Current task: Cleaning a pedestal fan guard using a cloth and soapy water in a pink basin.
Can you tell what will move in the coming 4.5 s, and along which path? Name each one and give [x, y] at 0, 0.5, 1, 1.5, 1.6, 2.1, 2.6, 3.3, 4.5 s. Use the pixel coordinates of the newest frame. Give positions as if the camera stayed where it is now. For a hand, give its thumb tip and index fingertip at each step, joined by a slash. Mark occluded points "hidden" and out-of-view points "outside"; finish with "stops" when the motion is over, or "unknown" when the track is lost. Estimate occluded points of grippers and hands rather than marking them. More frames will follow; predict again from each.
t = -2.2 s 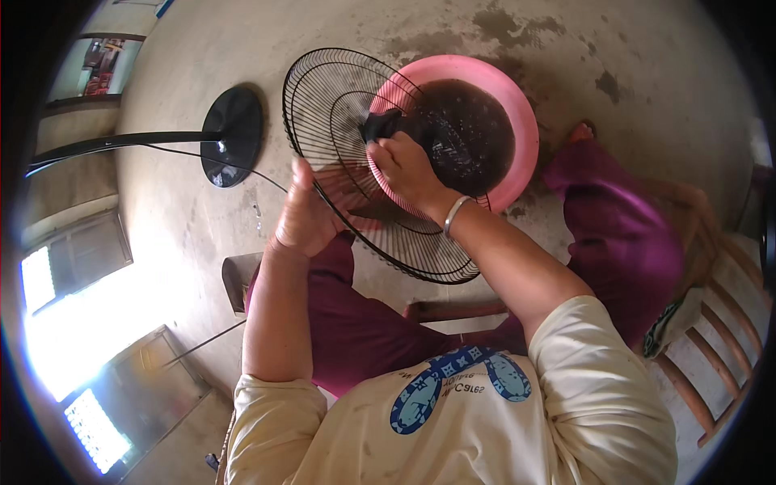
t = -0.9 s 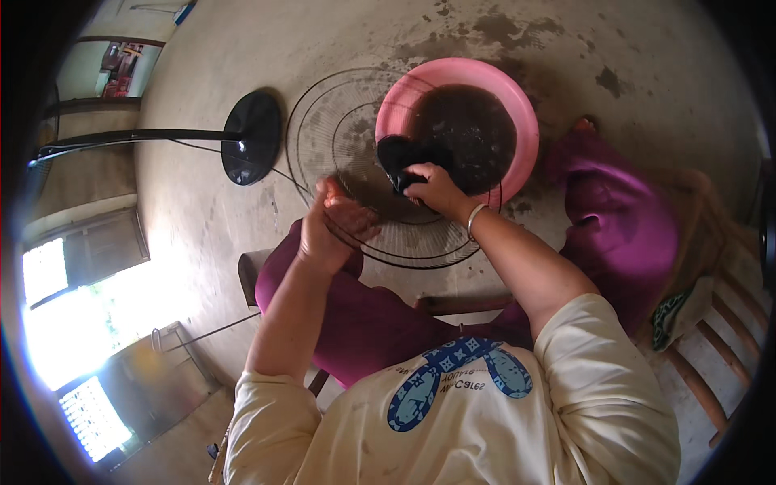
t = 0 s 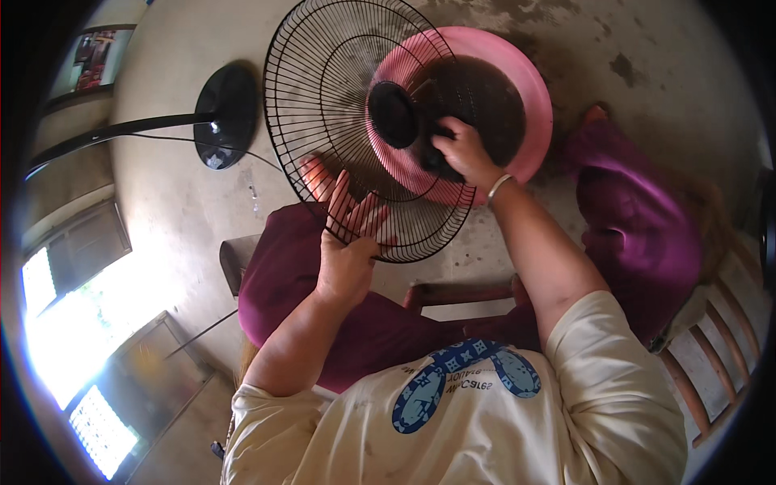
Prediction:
black wire fan guard: [373, 124] [381, 125] [376, 124] [375, 117] [379, 118] [383, 121] [390, 121] [415, 117] [362, 104]
black cloth: [441, 155] [438, 130] [449, 148] [427, 150] [427, 150] [407, 113] [413, 120] [446, 155] [477, 151]
left hand: [375, 247]/[348, 182] [365, 237]/[365, 179] [354, 220]/[350, 162] [387, 244]/[362, 166] [392, 240]/[369, 163] [410, 235]/[397, 177] [406, 245]/[384, 174] [389, 221]/[415, 176] [293, 186]/[296, 145]
right hand: [434, 139]/[434, 124] [432, 126]/[435, 117] [424, 161]/[419, 149] [412, 169]/[407, 155] [418, 166]/[413, 151] [406, 150]/[392, 127] [415, 159]/[399, 141] [457, 153]/[451, 139] [489, 151]/[484, 150]

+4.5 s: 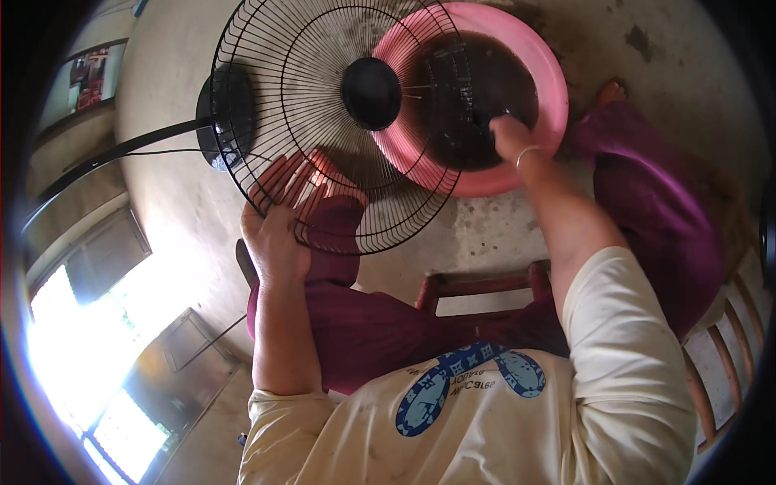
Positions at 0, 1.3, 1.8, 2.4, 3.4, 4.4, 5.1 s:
black wire fan guard: [352, 109] [357, 110] [356, 112] [362, 102] [348, 94] [357, 105] [361, 106]
black cloth: [485, 136] [400, 115] [386, 85] [382, 99] [474, 101] [390, 117] [455, 148]
left hand: [289, 207]/[287, 162] [321, 197]/[291, 124] [333, 206]/[301, 125] [332, 202]/[300, 131] [303, 191]/[267, 124] [323, 196]/[284, 130] [313, 194]/[278, 127]
right hand: [498, 136]/[493, 134] [397, 95]/[392, 86] [363, 100]/[378, 88] [363, 108]/[371, 95] [485, 69]/[475, 62] [383, 114]/[386, 103] [448, 135]/[451, 124]

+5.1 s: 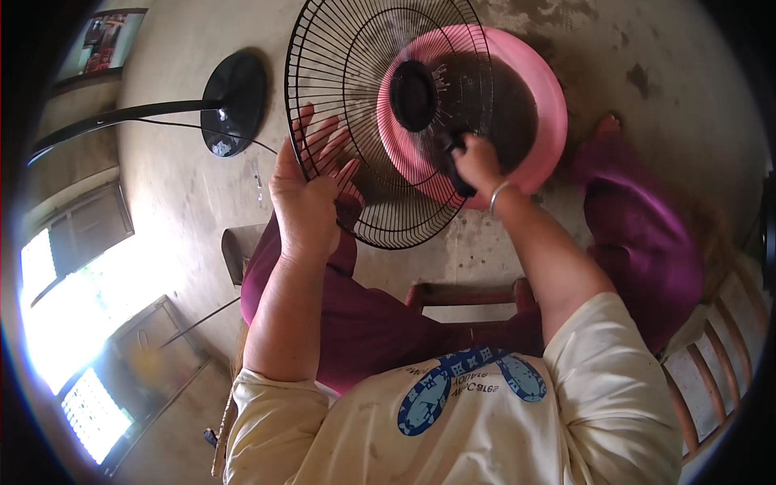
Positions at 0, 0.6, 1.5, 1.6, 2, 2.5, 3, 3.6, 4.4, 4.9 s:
black wire fan guard: [394, 109] [392, 109] [399, 101] [401, 98] [361, 111] [353, 57] outside outside outside outside
black cloth: [458, 164] [402, 68] [402, 79] [409, 130] [489, 157] [448, 165] stops
left hand: [336, 183]/[312, 114] [345, 186]/[320, 112] [349, 184]/[325, 113] [349, 179]/[325, 109] [286, 193]/[261, 120] [251, 209]/[217, 141] [326, 114]/[302, 96] [456, 38]/outside [423, 6]/outside [449, 30]/outside
right hand: [454, 150]/[457, 141] [410, 77]/[401, 59] [420, 94]/[403, 81] [423, 143]/[408, 132] [507, 147]/[504, 133] [574, 80]/[539, 72] [676, 151]/[663, 53] [663, 171]/[662, 53] [636, 174]/[630, 46] [646, 173]/[630, 47]

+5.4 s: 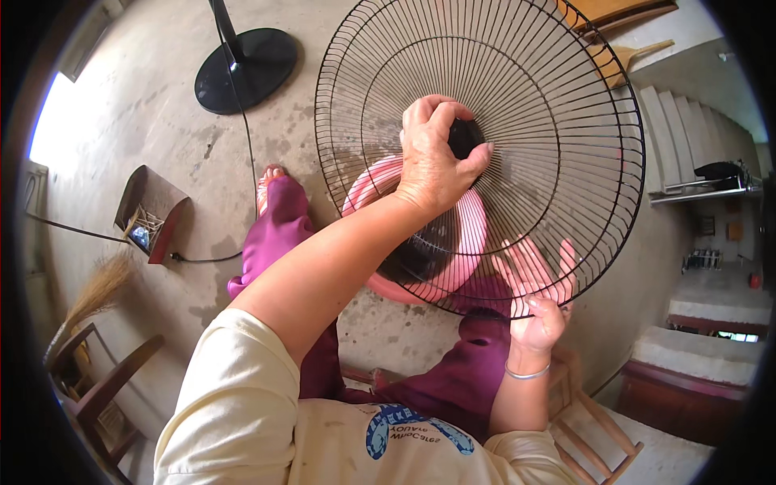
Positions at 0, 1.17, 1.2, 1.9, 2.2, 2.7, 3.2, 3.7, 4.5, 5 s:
black wire fan guard: [473, 143] [474, 154] [473, 154] [473, 155] [475, 155] [478, 154] [476, 156] [481, 152] [482, 150] [493, 156]
left hand: [481, 148]/[469, 121] [477, 155]/[464, 135] [477, 157]/[464, 137] [476, 151]/[463, 135] [476, 147]/[461, 131] [475, 152]/[463, 136] [466, 142]/[459, 127] [485, 181]/[495, 149] [501, 189]/[492, 140] [497, 178]/[484, 162]

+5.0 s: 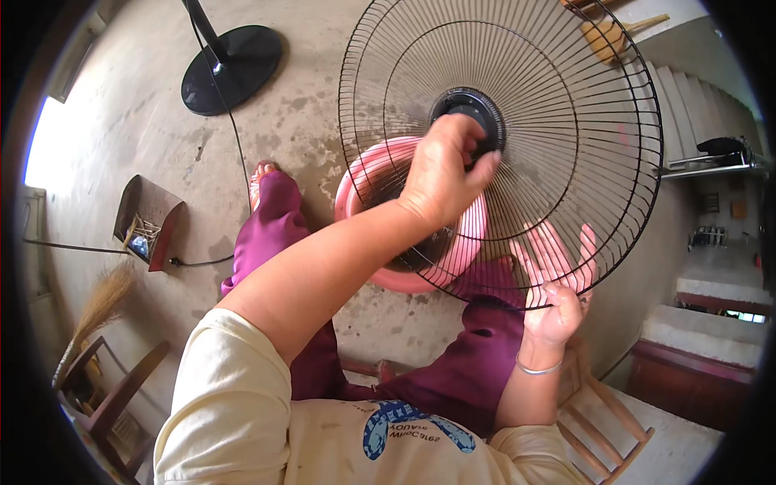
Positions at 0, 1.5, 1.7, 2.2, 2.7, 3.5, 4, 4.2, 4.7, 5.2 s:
black wire fan guard: [489, 133] [486, 136] [493, 137] [495, 147] [496, 153] [502, 150] [510, 149] [511, 146] [514, 142] [519, 138]
left hand: [494, 158]/[479, 140] [479, 150]/[469, 146] [490, 158]/[477, 149] [481, 165]/[474, 152] [466, 207]/[502, 177] [456, 218]/[499, 183] [458, 217]/[498, 180] [462, 222]/[500, 178] [474, 232]/[514, 178] [480, 225]/[514, 164]
right hand: [554, 289]/[579, 225] [542, 293]/[568, 230] [547, 291]/[573, 228] [546, 291]/[574, 226] [552, 285]/[577, 227] [563, 287]/[584, 231] [571, 287]/[595, 233] [568, 291]/[596, 234] [577, 293]/[605, 234] [584, 291]/[610, 233]

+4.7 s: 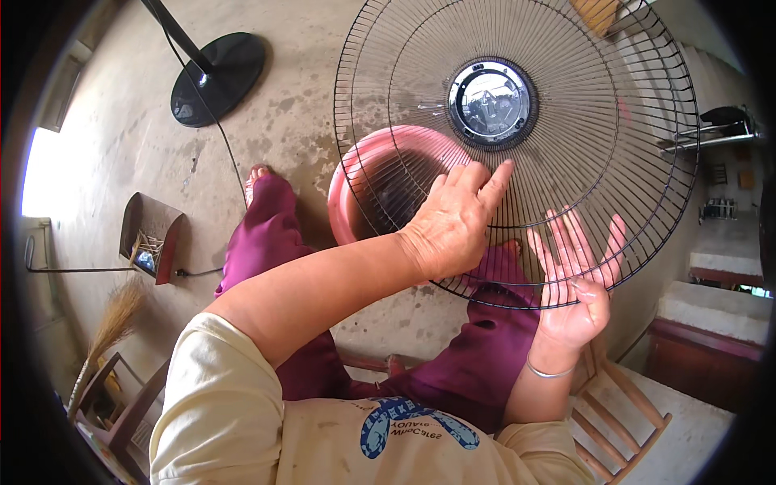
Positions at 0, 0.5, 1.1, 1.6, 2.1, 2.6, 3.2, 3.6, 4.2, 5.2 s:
left hand: [469, 222]/[507, 159] [474, 213]/[506, 144] [482, 220]/[513, 148] [482, 221]/[513, 150] [487, 217]/[511, 140] [489, 224]/[510, 146] [493, 226]/[504, 149] [480, 222]/[510, 163] [478, 211]/[501, 148] [477, 210]/[505, 152]
right hand: [585, 284]/[614, 215] [593, 282]/[619, 214] [591, 283]/[620, 215] [587, 281]/[615, 213] [583, 282]/[609, 214] [577, 282]/[608, 212] [578, 280]/[604, 210] [605, 273]/[624, 212] stops

